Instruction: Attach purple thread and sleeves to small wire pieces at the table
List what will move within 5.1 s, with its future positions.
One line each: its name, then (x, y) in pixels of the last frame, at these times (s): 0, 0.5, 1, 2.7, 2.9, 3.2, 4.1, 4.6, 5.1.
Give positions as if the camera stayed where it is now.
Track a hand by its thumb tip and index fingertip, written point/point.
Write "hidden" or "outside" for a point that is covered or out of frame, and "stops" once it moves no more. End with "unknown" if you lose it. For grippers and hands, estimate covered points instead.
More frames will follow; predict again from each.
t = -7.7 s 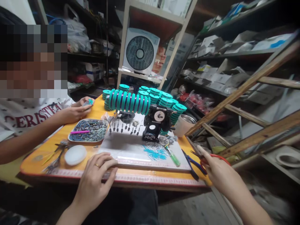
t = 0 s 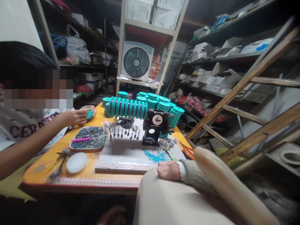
small gray dangling weight on thread: hidden hidden hidden hidden hidden hidden (137, 161) (132, 153) (132, 153)

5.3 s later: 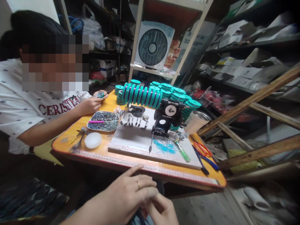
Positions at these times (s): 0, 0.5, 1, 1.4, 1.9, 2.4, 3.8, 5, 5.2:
tiny blue sleeve: hidden hidden hidden hidden (156, 159) (152, 159) hidden (149, 165) (148, 165)
left hand: (147, 200)/(163, 196) (135, 174)/(139, 177) (137, 167)/(145, 166) (140, 162)/(146, 162) (151, 159)/(150, 162) (154, 159)/(145, 161) (145, 165)/(149, 169) (145, 166)/(147, 166) (144, 164)/(147, 166)
right hand: (141, 195)/(141, 208) (152, 156)/(149, 148) (179, 181)/(178, 178) (160, 155)/(155, 149) (160, 153)/(168, 146) (156, 158)/(163, 149) (141, 167)/(137, 171) (152, 162)/(148, 163) (151, 163)/(146, 163)

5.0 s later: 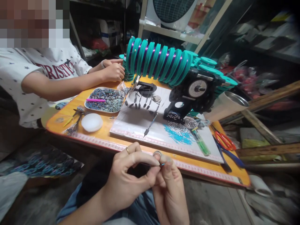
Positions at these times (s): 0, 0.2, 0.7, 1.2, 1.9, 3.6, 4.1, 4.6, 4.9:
tiny blue sleeve: (162, 164) (160, 164) (160, 164) (157, 165) (155, 163) hidden hidden hidden hidden
small gray wire piece: hidden hidden hidden hidden hidden hidden hidden (153, 161) (160, 173)
left hand: (155, 164)/(159, 167) (154, 161)/(159, 165) (153, 162)/(157, 167) (150, 162)/(155, 168) (149, 161)/(154, 166) (103, 97)/(104, 98) unknown
right hand: (165, 161)/(159, 160) (164, 162)/(157, 160) (163, 161)/(157, 160) (161, 163)/(157, 163) (159, 162)/(156, 160) unknown

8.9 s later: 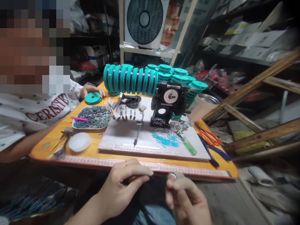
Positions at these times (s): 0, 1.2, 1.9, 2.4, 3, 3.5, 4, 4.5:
left hand: (146, 176)/(154, 177) (143, 176)/(147, 182) (143, 176)/(143, 186) (144, 174)/(149, 178) (143, 176)/(146, 171) (147, 175)/(151, 174) (143, 169)/(147, 173) (142, 172)/(146, 177)
right hand: (179, 189)/(175, 190) (152, 168)/(149, 168) (151, 171)/(148, 170) (151, 171)/(151, 170) (153, 167)/(153, 169) (154, 169)/(152, 169) (149, 169)/(150, 170) (148, 173)/(149, 177)

